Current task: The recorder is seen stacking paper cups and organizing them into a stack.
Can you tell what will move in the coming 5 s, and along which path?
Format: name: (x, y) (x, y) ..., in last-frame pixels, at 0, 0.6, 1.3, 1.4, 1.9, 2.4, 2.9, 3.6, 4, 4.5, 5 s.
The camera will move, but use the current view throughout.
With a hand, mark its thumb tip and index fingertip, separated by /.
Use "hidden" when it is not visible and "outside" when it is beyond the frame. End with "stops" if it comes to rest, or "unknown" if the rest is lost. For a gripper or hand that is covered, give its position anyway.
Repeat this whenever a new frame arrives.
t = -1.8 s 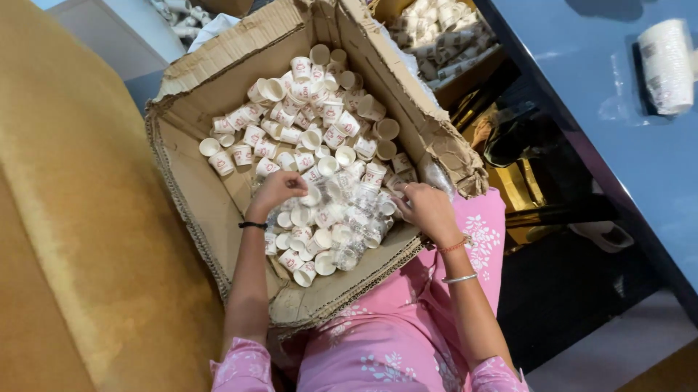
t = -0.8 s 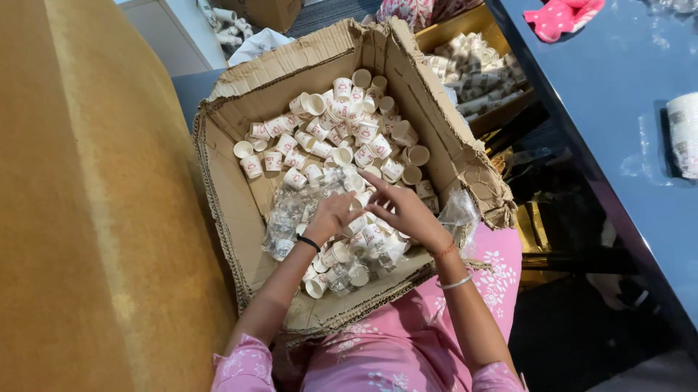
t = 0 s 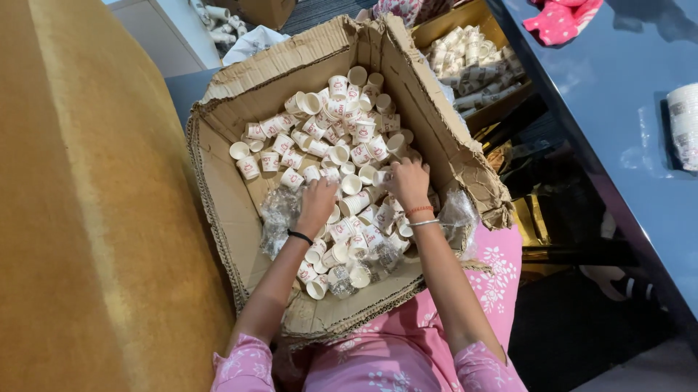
stack of paper cups: hidden (368, 152) (377, 163) (380, 172) (385, 187) (378, 190) (366, 197) (364, 191) (368, 196) (357, 193) (347, 195)
left hand: (336, 198)/(335, 188) (340, 196)/(329, 198) (331, 181)/(330, 172) (336, 180)/(334, 175) (360, 212)/(353, 163) (353, 206)/(357, 171) (365, 218)/(367, 175) (362, 207)/(362, 177) (369, 222)/(378, 172) (365, 212)/(361, 163) (355, 210)/(354, 182)
right hand: (386, 186)/(392, 172) (356, 168)/(361, 170) (392, 161)/(392, 156) (396, 171)/(394, 165) (396, 184)/(397, 177) (394, 184)/(391, 177) (381, 188)/(376, 179) (393, 178)/(391, 172) (390, 180)/(387, 176) (390, 172)/(385, 165) (388, 208)/(390, 200)

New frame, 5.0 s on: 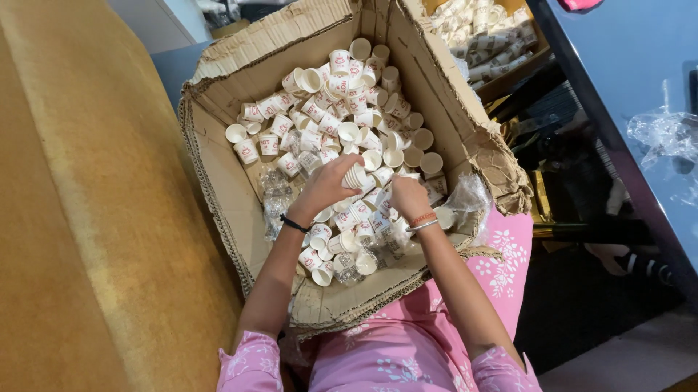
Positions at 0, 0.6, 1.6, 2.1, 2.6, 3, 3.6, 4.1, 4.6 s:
stack of paper cups: (353, 176) (354, 180) hidden hidden hidden hidden (398, 227) (390, 215) (385, 207)
white woven sack: hidden hidden (255, 70) (255, 70) (276, 74) (378, 104) outside outside outside
left hand: (361, 193)/(360, 163) (362, 203)/(361, 156) (364, 206)/(355, 173) (362, 215)/(353, 188) (360, 222)/(355, 199) (335, 211)/(342, 197) (404, 240)/(410, 211) (395, 231)/(406, 204) (389, 223)/(397, 201)
right hand: (395, 193)/(397, 185) (374, 181)/(368, 174) (232, 193)/(116, 104) (200, 229)/(137, 168) (278, 147)/(291, 135) (437, 146)/(477, 149) outside outside outside

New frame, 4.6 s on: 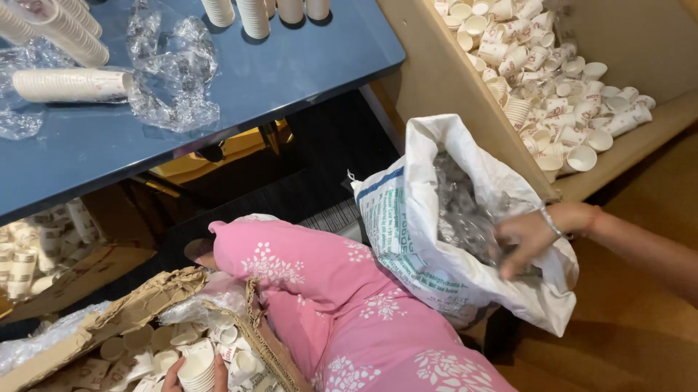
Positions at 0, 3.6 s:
left hand: (218, 358)/(190, 356) (207, 357)/(173, 362)
right hand: (499, 253)/(502, 232) (494, 252)/(450, 214)

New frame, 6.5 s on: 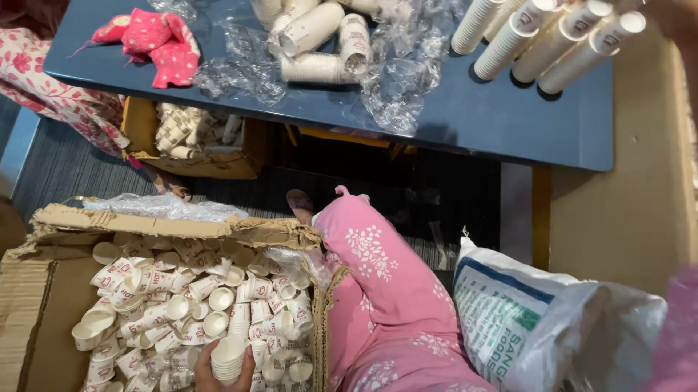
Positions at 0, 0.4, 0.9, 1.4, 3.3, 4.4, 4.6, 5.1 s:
stack of paper cups: (228, 360) (230, 353) (219, 358) (199, 340) outside (166, 354) (173, 347) (169, 366)
left hand: (250, 351)/(217, 341) (253, 343)/(221, 332) (242, 348)/(207, 342) (221, 337)/(194, 329) outside (190, 341)/(151, 342) (196, 338)/(157, 337) (194, 360)/(135, 338)
right hand: (566, 58)/(562, 44) outside outside outside/(572, 363) unknown

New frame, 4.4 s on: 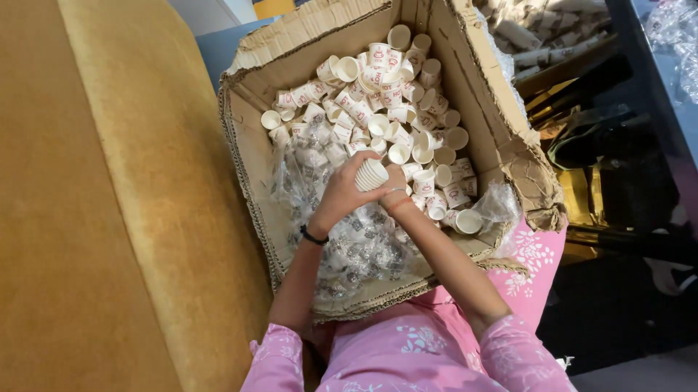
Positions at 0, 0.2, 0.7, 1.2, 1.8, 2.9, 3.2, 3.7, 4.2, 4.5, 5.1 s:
stack of paper cups: (371, 175) (371, 176) (367, 185) (348, 182) (406, 214) (389, 185) (389, 186) (389, 187) (395, 213) (397, 204) (401, 209)
short stack of paper cups: hidden hidden (394, 179) (437, 206) (446, 211) (464, 203) (463, 205) (463, 205) (447, 211) stops
left hand: (388, 189)/(376, 158) (386, 191)/(374, 157) (374, 201)/(387, 148) (354, 194)/(353, 144) (402, 236)/(436, 185) (386, 192)/(408, 148) (387, 193)/(410, 151) (390, 189)/(411, 160) (406, 234)/(430, 191) (409, 230)/(427, 198) (408, 235)/(430, 198)
right hand: (366, 182)/(369, 174) (371, 179)/(375, 171) (401, 174)/(407, 164) (446, 208)/(437, 197) (447, 208)/(446, 196) (465, 199)/(471, 188) (464, 200)/(469, 189) (466, 197)/(469, 189) (451, 208)/(454, 195) stops

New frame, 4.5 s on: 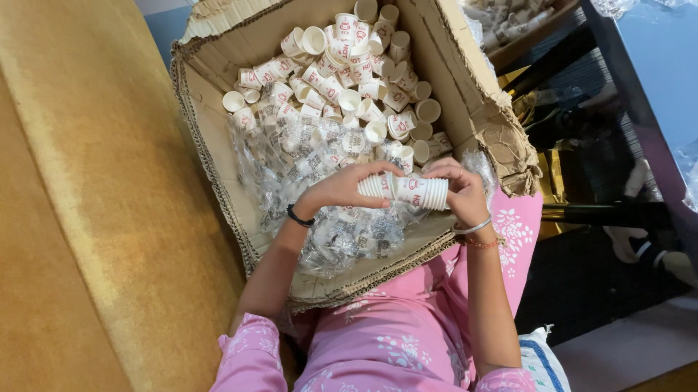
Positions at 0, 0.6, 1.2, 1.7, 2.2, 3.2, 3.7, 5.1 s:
stack of paper cups: (374, 187) (378, 192) (387, 197) (382, 198) (375, 192) (386, 194) (384, 190) (361, 174)
short stack of paper cups: (423, 192) (426, 191) (429, 195) (430, 196) (432, 184) (434, 191) (435, 185) (406, 151)
left hand: (386, 212)/(403, 180) (385, 217)/(406, 180) (392, 224)/(417, 180) (383, 222)/(408, 169) (378, 215)/(396, 176) (388, 218)/(410, 165) (387, 214)/(408, 168) (363, 196)/(369, 147)
right hand: (428, 192)/(425, 179) (425, 189)/(427, 174) (427, 187)/(426, 178) (430, 186)/(428, 178) (440, 177)/(440, 170) (433, 184)/(433, 176) (446, 174)/(448, 167) (421, 143)/(423, 138)

